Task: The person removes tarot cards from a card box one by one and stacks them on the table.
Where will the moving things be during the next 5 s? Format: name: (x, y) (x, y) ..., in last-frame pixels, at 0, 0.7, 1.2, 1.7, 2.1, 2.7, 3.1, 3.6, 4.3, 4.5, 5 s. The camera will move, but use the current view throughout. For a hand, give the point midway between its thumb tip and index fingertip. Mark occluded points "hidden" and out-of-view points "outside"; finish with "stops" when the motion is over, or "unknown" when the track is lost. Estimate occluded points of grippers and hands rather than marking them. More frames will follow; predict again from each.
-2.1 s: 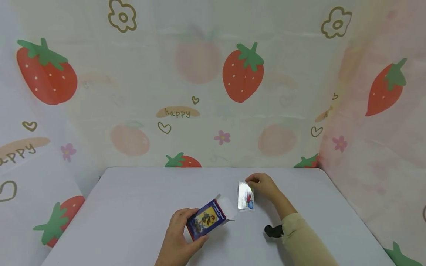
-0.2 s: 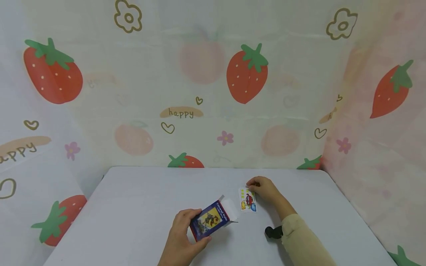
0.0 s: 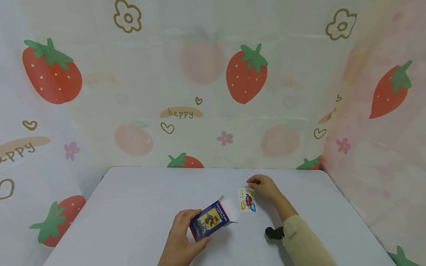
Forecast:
right hand: (244, 180) (244, 179) (244, 184) (240, 192) (234, 199) (226, 208) (225, 210) (226, 211) (227, 209) (229, 208) (231, 206)

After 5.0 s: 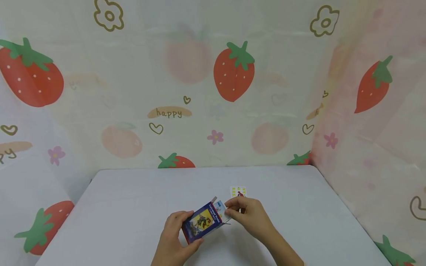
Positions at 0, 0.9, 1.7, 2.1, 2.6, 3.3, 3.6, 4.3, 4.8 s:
tarot card with pale blue knight: (222, 209) (224, 207) (227, 205) (229, 203) (232, 199) (237, 188) (237, 187) (236, 186) (237, 190)
right hand: (222, 204) (228, 199) (235, 195) (238, 192) (241, 185) (243, 174) (240, 171) (236, 170) (236, 173)

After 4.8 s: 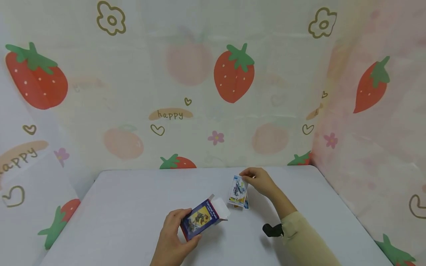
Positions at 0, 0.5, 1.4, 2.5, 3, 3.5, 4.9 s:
right hand: (237, 174) (237, 177) (238, 180) (236, 182) stops

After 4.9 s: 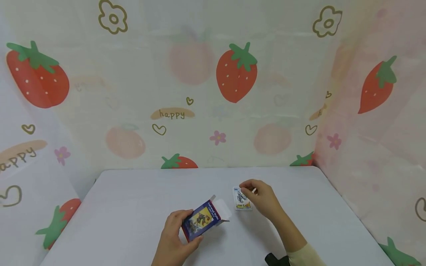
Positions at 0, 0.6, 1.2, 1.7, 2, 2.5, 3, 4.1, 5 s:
right hand: (237, 185) (234, 194) (226, 202) (221, 207) (220, 209) (219, 210) (220, 211) (222, 208) (228, 203)

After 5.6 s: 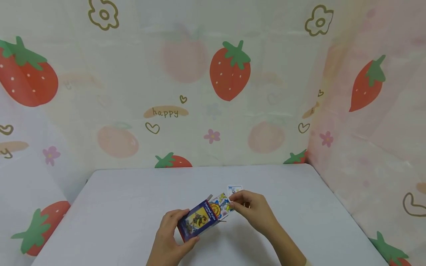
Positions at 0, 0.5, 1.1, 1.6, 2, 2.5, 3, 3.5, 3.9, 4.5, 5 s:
tarot card with orange wheel: (220, 207) (220, 206) (222, 204) (227, 201) (230, 198) (234, 194) (238, 188) (238, 184) (236, 184) (237, 186) (237, 188)
right hand: (226, 198) (230, 195) (234, 192) (239, 189) (240, 186) (244, 181) (247, 174) (243, 170) (240, 169) stops

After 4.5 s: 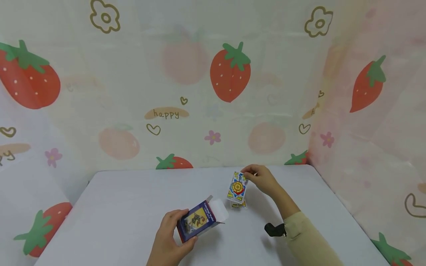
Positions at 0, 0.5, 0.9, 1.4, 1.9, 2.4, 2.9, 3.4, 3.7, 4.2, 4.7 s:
tarot card with orange wheel: (238, 187) (238, 189) (238, 189) (239, 191) (238, 192) (238, 194) (238, 196) stops
right hand: (238, 171) (238, 171) (237, 172) (237, 173) (236, 175) (235, 177) stops

